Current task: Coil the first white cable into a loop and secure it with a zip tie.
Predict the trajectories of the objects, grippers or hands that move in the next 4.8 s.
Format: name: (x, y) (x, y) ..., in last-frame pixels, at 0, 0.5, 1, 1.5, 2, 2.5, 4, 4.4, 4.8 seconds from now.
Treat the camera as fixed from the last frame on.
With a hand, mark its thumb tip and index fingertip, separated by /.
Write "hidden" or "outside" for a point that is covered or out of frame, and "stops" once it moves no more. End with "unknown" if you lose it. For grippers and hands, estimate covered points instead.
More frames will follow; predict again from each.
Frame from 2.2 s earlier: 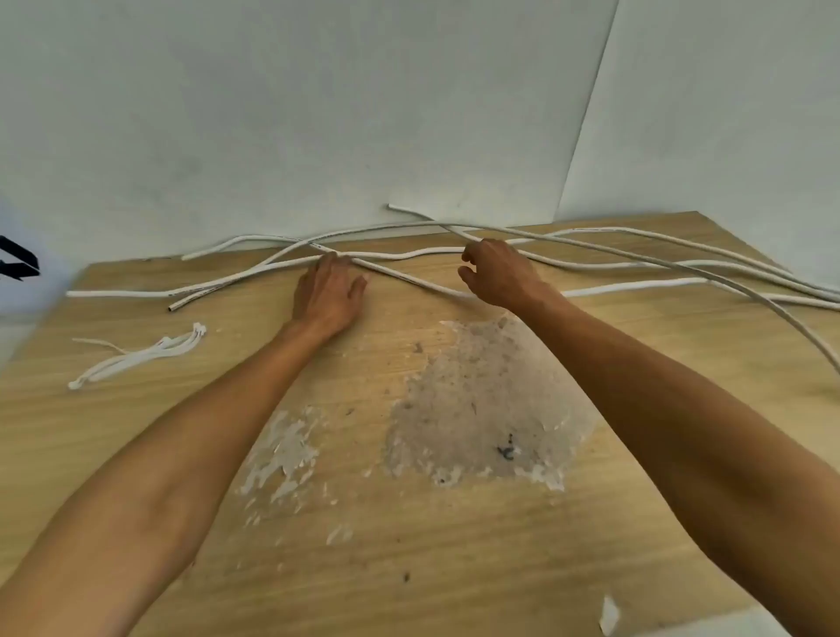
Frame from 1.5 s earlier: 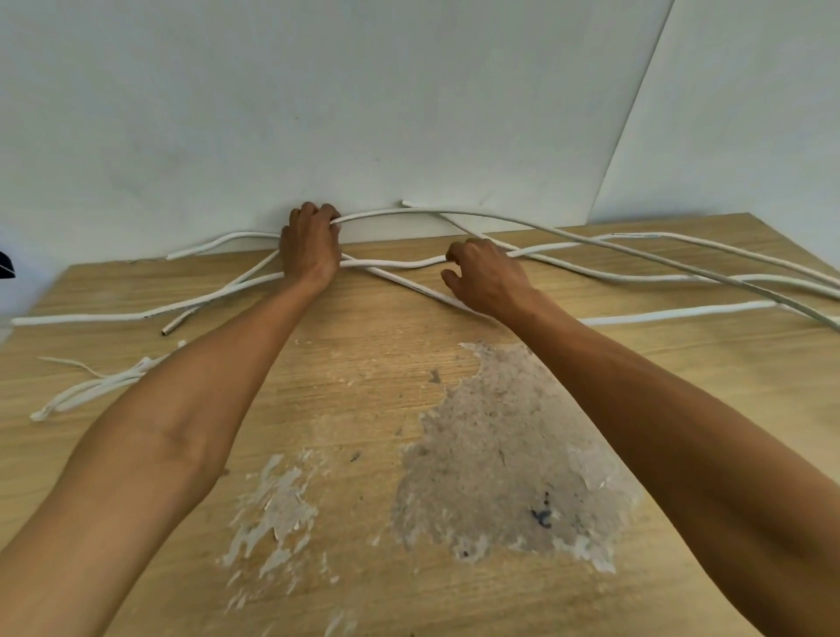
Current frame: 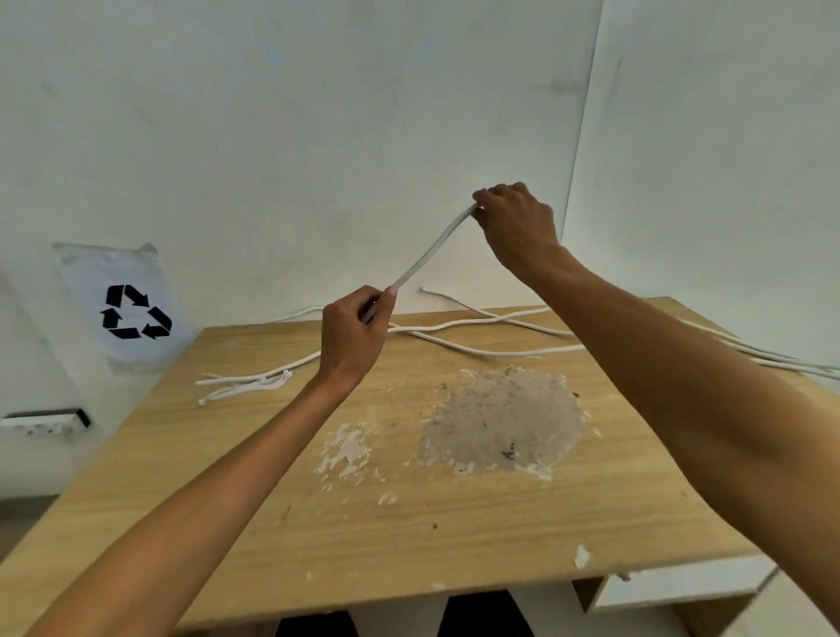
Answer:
white cable: (459, 219) (557, 350) (493, 365) (516, 365) (514, 365) (493, 358) (517, 359) (514, 361) (472, 337)
left hand: (390, 286)/(391, 313) (337, 212)/(337, 256) (282, 251)/(290, 279) (297, 280)/(312, 303) (305, 281)/(318, 309) (372, 340)/(374, 389) (319, 262)/(367, 299) (319, 282)/(352, 295) (333, 304)/(368, 306)
right hand: (480, 205)/(485, 198) (427, 261)/(431, 261) (356, 315)/(368, 306) (366, 343)/(368, 345) (368, 346)/(370, 347) (375, 365)/(377, 362) (378, 285)/(387, 295) (362, 280)/(353, 274) (341, 301)/(337, 294)

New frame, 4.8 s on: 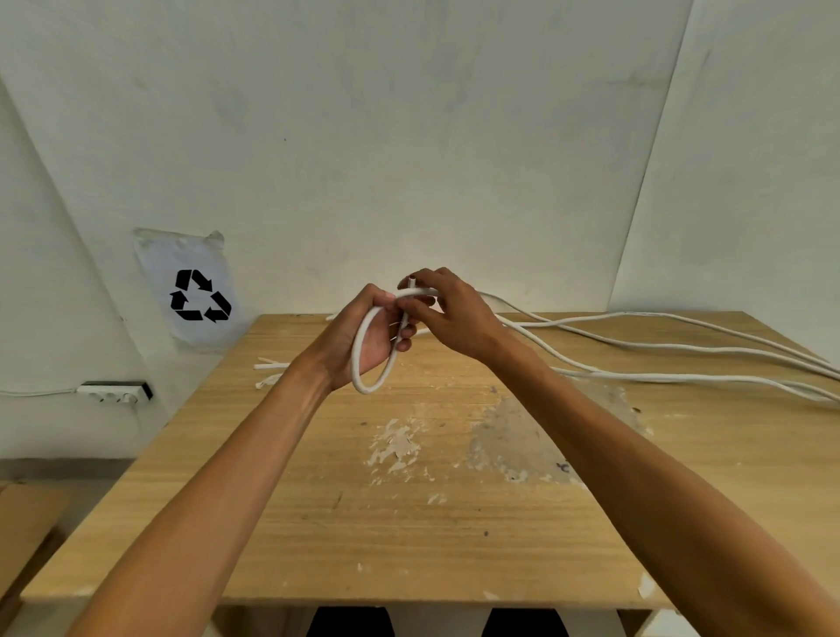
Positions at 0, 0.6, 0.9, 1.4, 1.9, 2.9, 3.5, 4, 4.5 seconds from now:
white cable: (538, 341) (518, 354) (513, 364) (489, 369) (505, 346) (405, 211) (362, 269) (387, 314) (419, 374)
left hand: (400, 299)/(431, 302) (413, 307)/(385, 348) (404, 331)/(390, 363) (396, 350)/(393, 340) (411, 334)/(406, 342) (318, 205)/(323, 221) (308, 232)/(318, 255) (366, 281)/(383, 305) (400, 330)/(408, 350)
right hand: (406, 297)/(401, 289) (422, 319)/(420, 322) (427, 352)/(415, 341) (414, 361)/(410, 361) (424, 342)/(432, 345) (450, 271)/(443, 262) (388, 295)/(407, 306) (389, 359)/(398, 337) (376, 339)/(407, 302)

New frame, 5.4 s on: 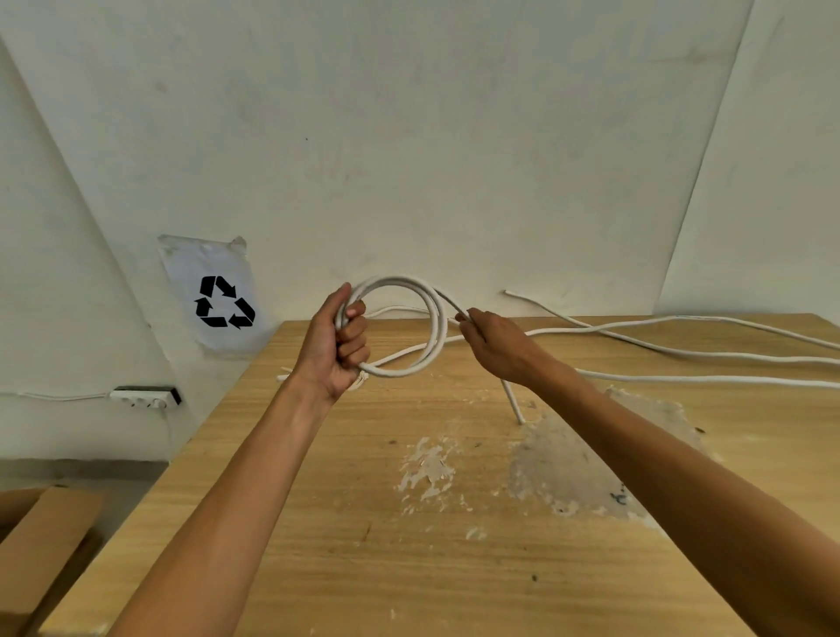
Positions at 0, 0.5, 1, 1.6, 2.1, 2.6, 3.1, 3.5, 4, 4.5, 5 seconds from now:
white cable: (396, 326) (408, 329) (420, 344) (425, 351) (429, 386) (435, 414) (455, 392) (451, 396) (450, 402) (447, 409) (405, 421)
left hand: (348, 287)/(347, 316) (357, 293)/(360, 326) (371, 308)/(380, 342) (381, 314)/(388, 346) (410, 335)/(408, 368) (417, 357)/(422, 379) (400, 401)/(359, 377) (418, 390)/(390, 342) (421, 393)/(449, 353) (437, 389)/(437, 361) (388, 375)/(381, 385)
right hand: (461, 320)/(468, 339) (473, 303)/(459, 333) (462, 330)/(453, 352) (439, 326)/(455, 330) (423, 357)/(428, 327) (440, 376)/(439, 361) (484, 366)/(482, 354) (473, 369)/(476, 355) (454, 372)/(463, 337) (450, 372)/(447, 358) (391, 380)/(389, 365)

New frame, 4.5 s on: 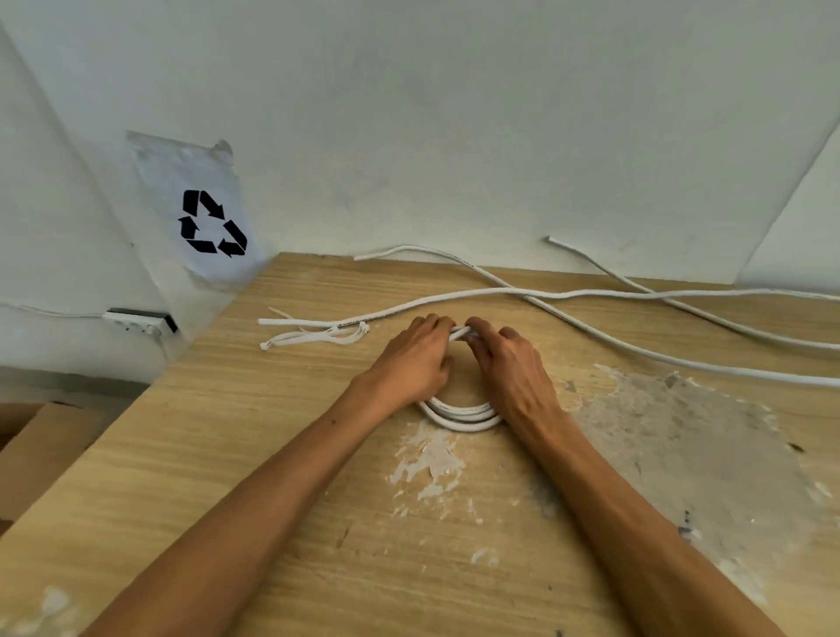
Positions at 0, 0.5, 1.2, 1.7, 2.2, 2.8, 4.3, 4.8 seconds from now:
white cable: (461, 381) (407, 394) (335, 430) (340, 426) (342, 428) (342, 428) (460, 432) (453, 431)
white zip tie: hidden hidden hidden hidden (329, 350) (337, 326) (447, 437) (450, 420)
left hand: (451, 355)/(454, 320) (390, 334)/(380, 345) (305, 375)/(310, 376) (308, 376)/(308, 364) (316, 381)/(313, 370) (312, 378)/(317, 369) (442, 364)/(432, 372) (433, 349)/(440, 390)
right hand: (469, 336)/(467, 317) (393, 341)/(392, 320) (311, 373)/(317, 354) (346, 337)/(349, 332) (351, 343)/(339, 329) (367, 326)/(372, 328) (458, 397)/(447, 408) (439, 387)/(429, 399)

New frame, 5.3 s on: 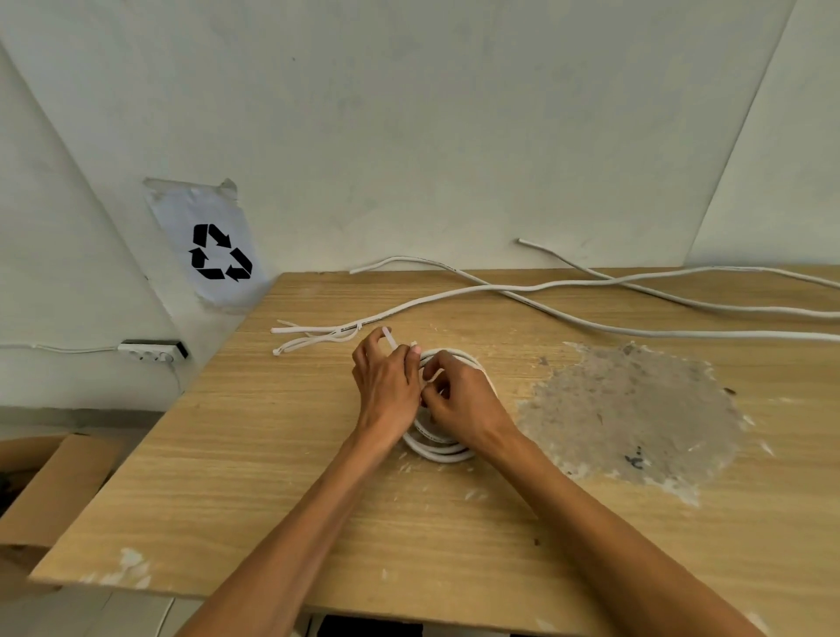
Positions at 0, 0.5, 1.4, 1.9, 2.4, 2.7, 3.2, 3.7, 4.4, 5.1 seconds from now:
white zip tie: (432, 372) (423, 356) (418, 349) (451, 341) (443, 346) (444, 349) (447, 344) (450, 347) (445, 350) (447, 357)
left hand: (410, 345)/(414, 356) (426, 351)/(437, 354) (410, 350)/(423, 369) (441, 376)/(439, 350) (436, 375)/(422, 333) (425, 361)/(413, 331) (442, 344)/(457, 338) (441, 357)/(453, 343) stops
right hand: (428, 384)/(422, 377) (431, 373)/(428, 358) (434, 358)/(428, 352) (461, 348)/(457, 348) (448, 353)/(453, 355) (449, 353)/(457, 356) (452, 356)/(456, 351) (451, 354)/(453, 343) (450, 361)/(450, 333) (451, 358)/(450, 347)

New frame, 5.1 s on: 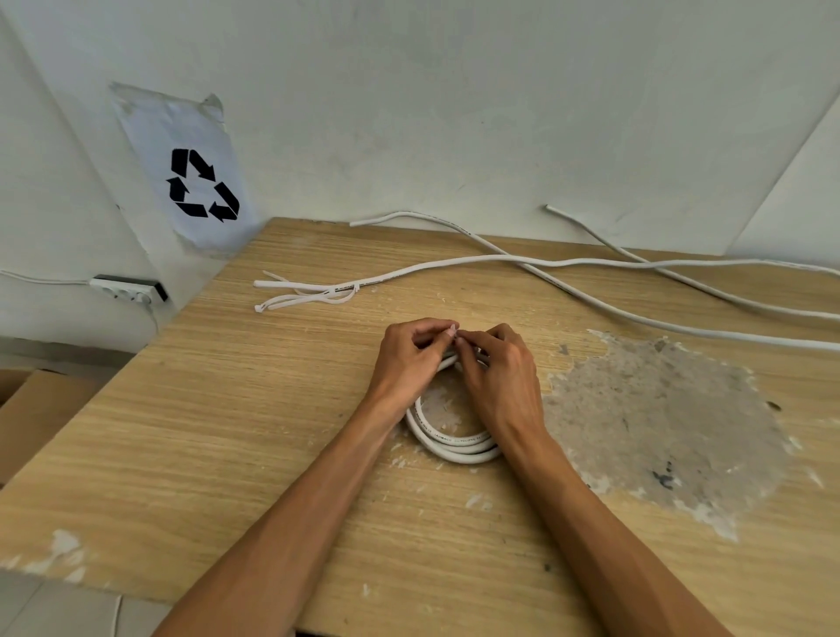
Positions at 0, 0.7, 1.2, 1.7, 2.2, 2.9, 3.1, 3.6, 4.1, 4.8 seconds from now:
white cable: (451, 408) (458, 405) (460, 400) (457, 399) (468, 391) stops
white zip tie: (457, 335) (453, 329) (446, 325) (447, 328) (473, 321) (473, 323) (473, 321) (478, 320) (481, 330) (466, 322)
left hand: (452, 331)/(459, 322) (449, 317)/(453, 314) (439, 308)/(448, 307) (440, 307)/(447, 301) (456, 350)/(460, 324) (452, 337)/(451, 329) (452, 338)/(453, 329) (480, 329)/(478, 322) (475, 333)/(479, 330) (466, 325)/(467, 321)
right hand: (461, 338)/(460, 324) (457, 327)/(453, 313) (451, 331)/(447, 317) (449, 333)/(446, 329) (471, 354)/(474, 322) (465, 348)/(491, 352) (464, 352)/(495, 357) (471, 346)/(490, 354) (468, 347)/(490, 347) (479, 350)/(481, 324)

